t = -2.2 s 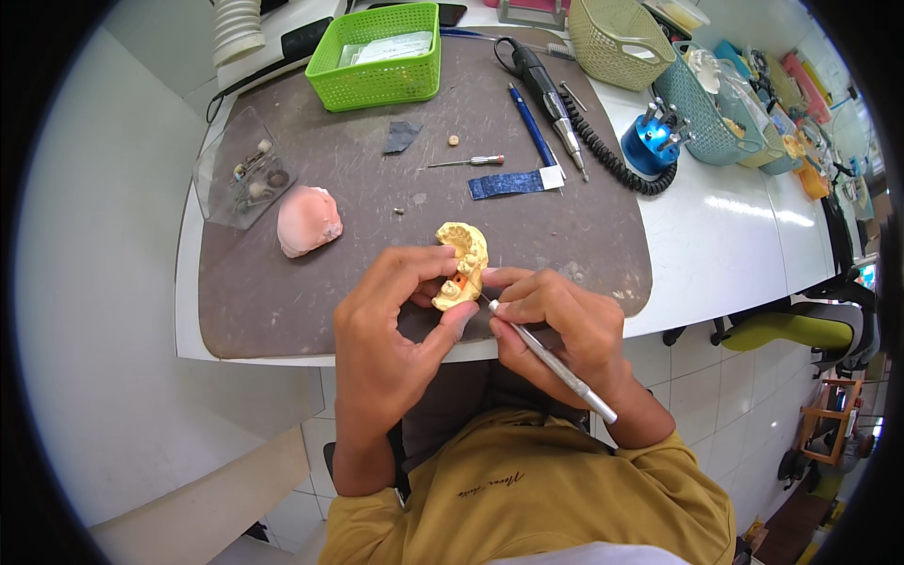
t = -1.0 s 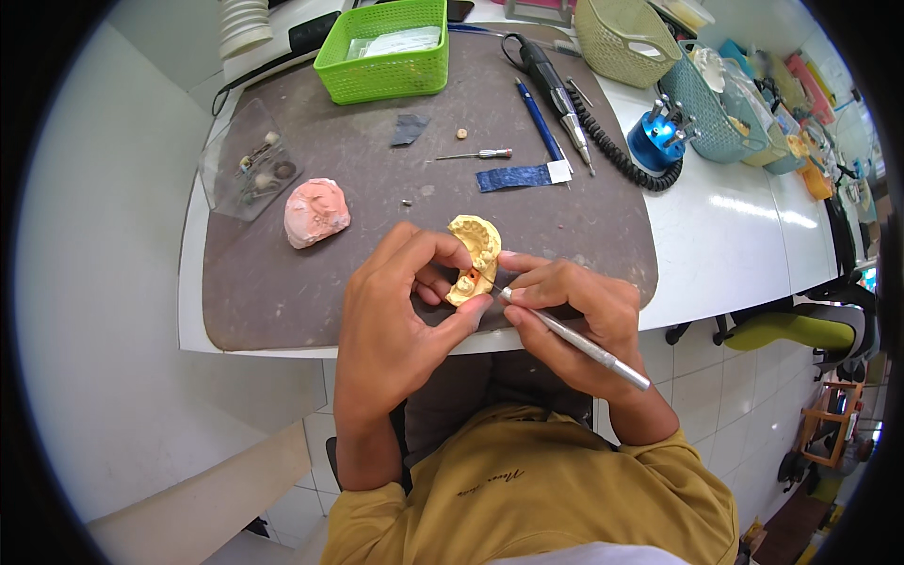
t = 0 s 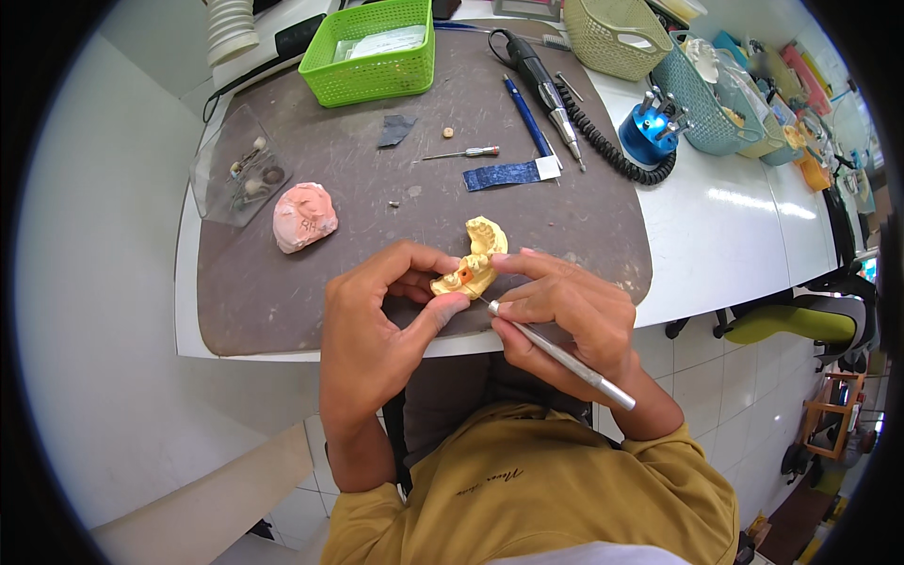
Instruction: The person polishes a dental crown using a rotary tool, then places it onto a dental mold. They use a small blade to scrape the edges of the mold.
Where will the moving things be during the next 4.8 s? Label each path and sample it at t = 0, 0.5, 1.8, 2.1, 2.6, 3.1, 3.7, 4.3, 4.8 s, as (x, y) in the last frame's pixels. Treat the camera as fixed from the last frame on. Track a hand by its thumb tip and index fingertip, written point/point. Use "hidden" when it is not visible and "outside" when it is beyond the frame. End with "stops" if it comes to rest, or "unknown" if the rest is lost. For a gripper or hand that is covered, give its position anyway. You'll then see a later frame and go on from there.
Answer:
yellow dental mold: (475, 260) (474, 257) (483, 275) (483, 274) (484, 274) (481, 273) (483, 279) stops
silver craft knife: (557, 352) (540, 363) (542, 290) (546, 295) (547, 301) (545, 302) stops
left hand: (460, 294)/(450, 268) (460, 293)/(447, 270) (464, 291)/(461, 277) (466, 287)/(459, 276) (462, 287)/(460, 271) (460, 288)/(458, 270) (452, 300)/(463, 274) stops
right hand: (498, 316)/(516, 310) (489, 315)/(503, 310) (504, 304)/(500, 273) (503, 302)/(501, 269) (502, 300)/(514, 274) (505, 303)/(501, 271) (503, 305)/(515, 279) (510, 303)/(506, 278) (507, 306)/(506, 277)

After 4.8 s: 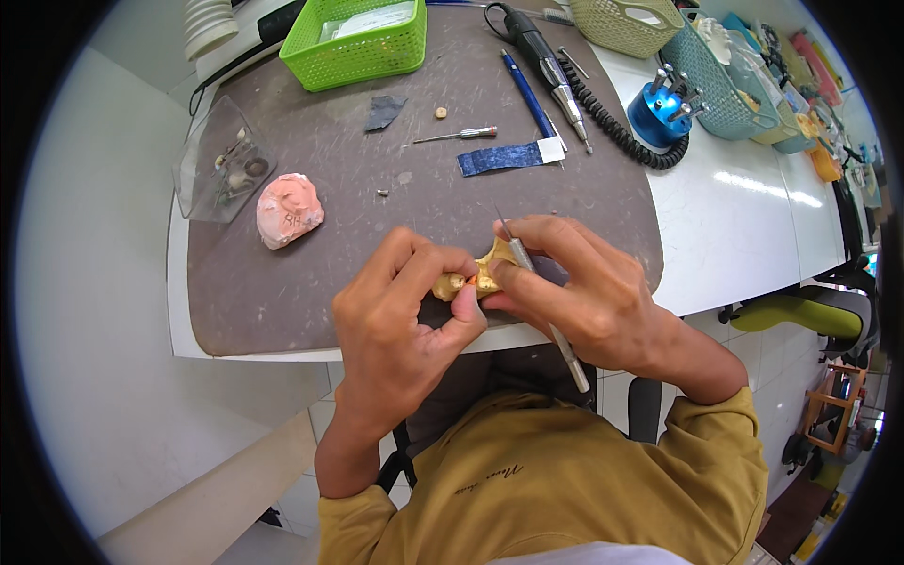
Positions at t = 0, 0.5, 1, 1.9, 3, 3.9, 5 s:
yellow dental mold: (480, 274) (480, 278) (478, 277) (473, 277) (469, 278) (466, 258) (467, 255)
silver craft knife: (544, 302) (543, 301) (539, 305) (537, 306) (535, 310) (581, 285) (468, 99)
left hand: (453, 293)/(461, 272) (451, 301)/(460, 276) (451, 298)/(463, 278) (444, 294)/(452, 272) (451, 291)/(452, 277) (449, 287)/(434, 257) (441, 286)/(429, 265)
right hand: (506, 300)/(505, 270) (505, 303)/(509, 276) (503, 304)/(505, 272) (504, 302)/(501, 271) (518, 293)/(500, 270) (535, 263)/(530, 218) (491, 198)/(491, 164)

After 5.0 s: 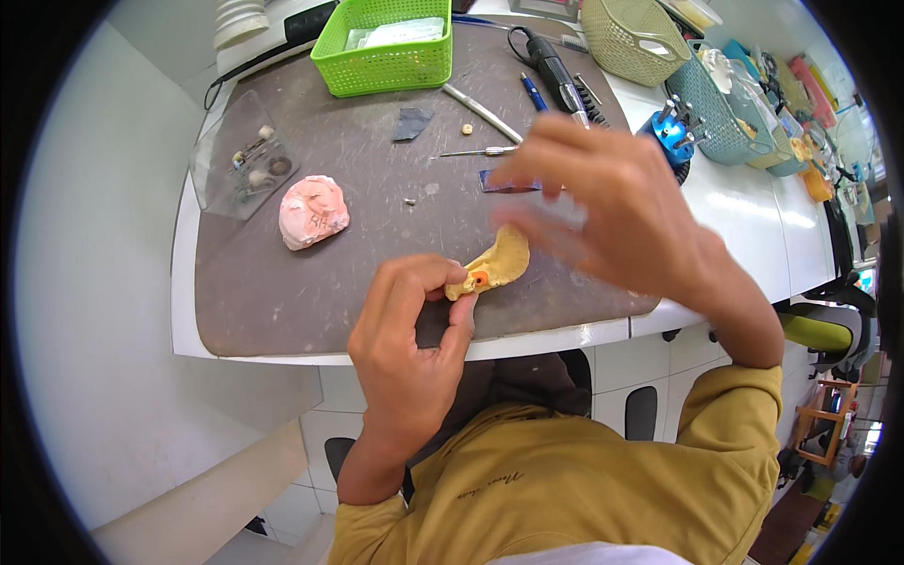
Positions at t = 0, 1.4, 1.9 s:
yellow dental mold: (492, 264) (472, 241) (453, 5)
left hand: (463, 294)/(456, 272) (451, 261)/(441, 234) (410, 33)/outside
right hand: (519, 211)/(521, 180) (496, 255)/(479, 221) (470, 35)/outside

